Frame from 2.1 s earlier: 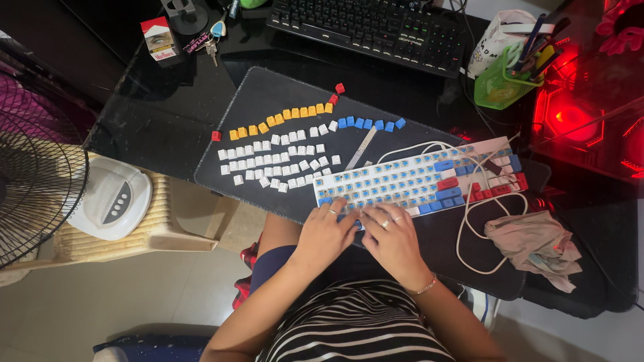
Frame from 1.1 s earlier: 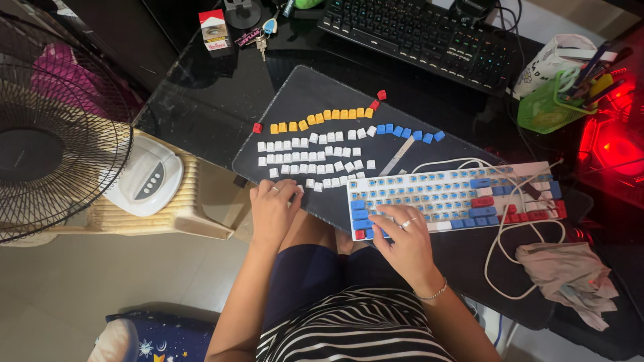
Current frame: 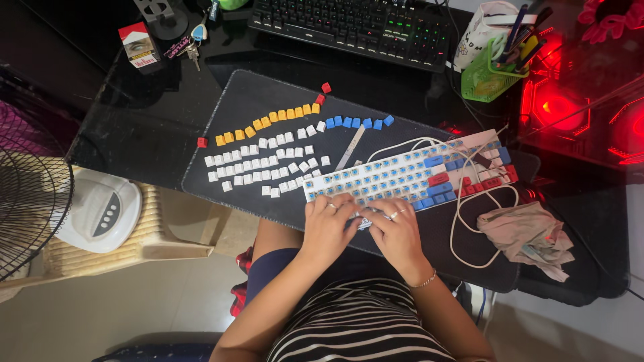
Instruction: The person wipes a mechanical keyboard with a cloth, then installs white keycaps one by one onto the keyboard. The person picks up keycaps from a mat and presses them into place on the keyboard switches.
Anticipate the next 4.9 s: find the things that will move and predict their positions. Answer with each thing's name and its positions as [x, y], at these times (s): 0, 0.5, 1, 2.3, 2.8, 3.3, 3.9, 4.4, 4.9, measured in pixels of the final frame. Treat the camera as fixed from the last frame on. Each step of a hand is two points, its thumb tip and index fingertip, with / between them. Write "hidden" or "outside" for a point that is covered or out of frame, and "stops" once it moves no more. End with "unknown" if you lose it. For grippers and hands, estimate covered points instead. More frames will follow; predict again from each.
white keycap: [266, 190] [266, 190] [266, 190] [318, 198] [367, 206] stops
left hand: [357, 221]/[358, 209] [349, 224]/[355, 214] [348, 223]/[353, 211] [320, 206]/[314, 194] [369, 215]/[364, 202] [358, 217]/[363, 208] [362, 220]/[363, 207] [366, 216]/[361, 205] [368, 219]/[363, 205]
right hand: [373, 221]/[364, 212] [374, 222]/[363, 214] [370, 222]/[362, 211] [374, 207]/[368, 199] [383, 219]/[374, 208] [382, 218]/[372, 208] [374, 212]/[374, 204] [375, 214]/[373, 206] [376, 217]/[374, 210]

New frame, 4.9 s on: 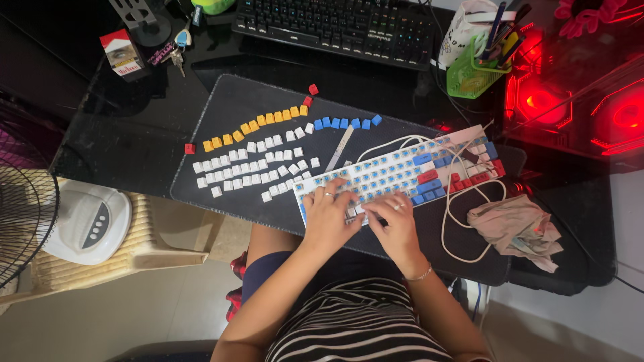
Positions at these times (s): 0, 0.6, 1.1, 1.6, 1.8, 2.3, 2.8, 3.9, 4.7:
white keycap: [266, 196] [266, 196] [265, 194] [350, 201] [368, 205] stops
white keycap: [274, 190] [274, 190] [274, 190] [274, 190] [274, 190] [274, 190] [272, 190] [371, 202] [380, 203]
left hand: [360, 217]/[354, 203] [353, 221]/[355, 210] [266, 199]/[261, 188] [354, 209]/[348, 195] [372, 212]/[366, 199] [366, 220]/[364, 204] [284, 195]/[277, 177] [374, 210]/[369, 198] [277, 189]/[274, 175]
right hand: [368, 215]/[365, 208] [372, 229]/[363, 209] [355, 216]/[352, 207] [383, 210]/[378, 201] [385, 216]/[375, 203] [380, 220]/[370, 206] [378, 213]/[369, 203] [388, 216]/[378, 201] [383, 217]/[377, 203]

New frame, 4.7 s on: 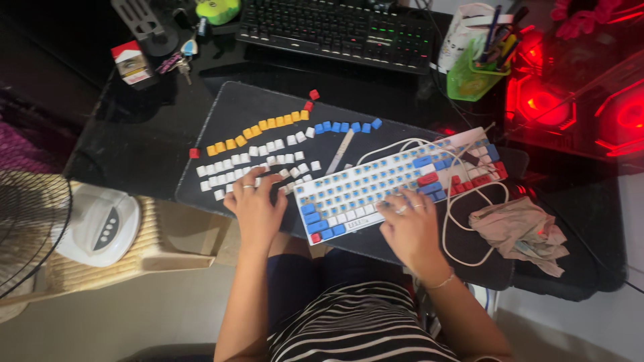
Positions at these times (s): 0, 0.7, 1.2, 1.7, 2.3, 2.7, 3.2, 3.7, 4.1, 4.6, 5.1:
white keycap: [283, 190] [343, 199] [385, 202] [388, 202] stops
white keycap: [291, 186] [291, 186] [291, 186] [290, 185] [289, 184] [358, 197] [391, 199] [395, 200] [398, 201] hidden hidden
left hand: [281, 193]/[278, 180] [341, 210]/[334, 195] [384, 210]/[379, 194] [325, 195]/[319, 177] [291, 190]/[286, 179] [359, 205]/[355, 192] [390, 206]/[386, 191] [337, 194]/[328, 175] [291, 191]/[291, 176] [296, 197]/[301, 181] [299, 190]/[302, 175]
right hand: [386, 221]/[379, 207] [404, 208]/[398, 193] [399, 216]/[389, 200] [397, 210]/[389, 203] [403, 210]/[396, 198] [417, 211]/[410, 199] [404, 219]/[394, 201] [402, 214]/[393, 203] [408, 215]/[401, 201] [396, 217]/[390, 206] [374, 235]/[376, 208]

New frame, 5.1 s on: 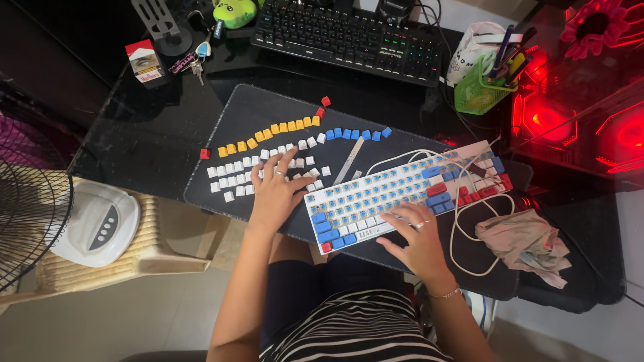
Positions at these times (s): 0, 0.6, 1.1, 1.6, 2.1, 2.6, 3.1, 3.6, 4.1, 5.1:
white keycap: [310, 187] [306, 187] [320, 185] [414, 209] hidden hidden hidden hidden hidden hidden
left hand: [306, 195]/[311, 180] [302, 198]/[305, 183] [318, 197]/[316, 184] [407, 215]/[407, 205] [403, 217]/[402, 199] [366, 200]/[364, 186] [377, 216]/[377, 201] [375, 216]/[375, 201] [374, 217]/[373, 201] [372, 219]/[371, 206]
right hand: [380, 242]/[384, 215] [387, 235]/[391, 215] [386, 232]/[395, 210] [421, 226]/[421, 212] [418, 221]/[413, 207] [411, 218]/[409, 204] [407, 211]/[408, 204] [410, 207]/[408, 203] [411, 219]/[408, 207] [413, 212]/[413, 205]

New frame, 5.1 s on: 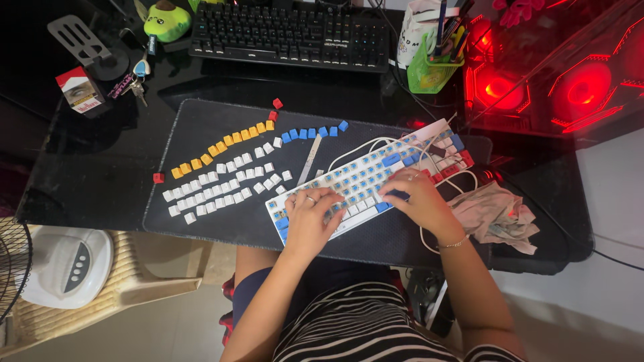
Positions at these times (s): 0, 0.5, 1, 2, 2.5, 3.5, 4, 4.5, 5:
white keycap: [281, 189] [281, 189] [289, 186] [307, 179] [408, 187] [394, 191] hidden hidden hidden
white keycap: [287, 175] [287, 175] [287, 175] [287, 175] [287, 175] [287, 175] [287, 175] [287, 175] [297, 166]
left hand: [344, 214]/[341, 202] [343, 213]/[340, 201] [328, 203]/[324, 191] [301, 186]/[309, 175] [394, 183]/[406, 174] [383, 196]/[389, 194] [282, 182]/[285, 171] [275, 189]/[271, 180] [289, 189]/[287, 179]
right hand: [384, 200]/[383, 193] [381, 200]/[382, 197] [383, 211]/[377, 197] [366, 209]/[365, 197] [403, 193]/[408, 184] [398, 200]/[398, 193] [389, 195]/[386, 188] [316, 182]/[311, 174] [300, 170]/[297, 163]

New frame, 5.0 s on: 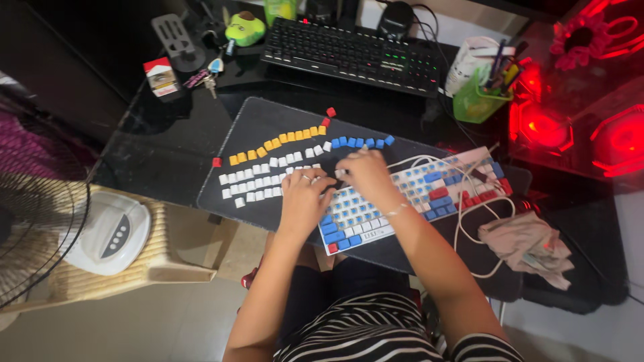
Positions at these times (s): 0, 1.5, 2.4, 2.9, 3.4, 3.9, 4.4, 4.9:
white keycap: [341, 173] [427, 194] hidden hidden hidden hidden hidden hidden
white keycap: [324, 180] [324, 180] [324, 179] [325, 179] [411, 199] hidden hidden hidden
left hand: [333, 192]/[332, 183] [407, 207]/[423, 198] [341, 176]/[342, 165] [324, 184]/[324, 175] [415, 208]/[417, 183] [394, 199]/[401, 192] [330, 183]/[332, 173] [311, 194]/[307, 182]
right hand: [341, 177]/[340, 171] [430, 204]/[428, 197] [439, 209]/[433, 197] [402, 204]/[397, 196] [418, 211]/[416, 201] [422, 207]/[422, 204] [424, 214]/[420, 209] [418, 210]/[419, 208]

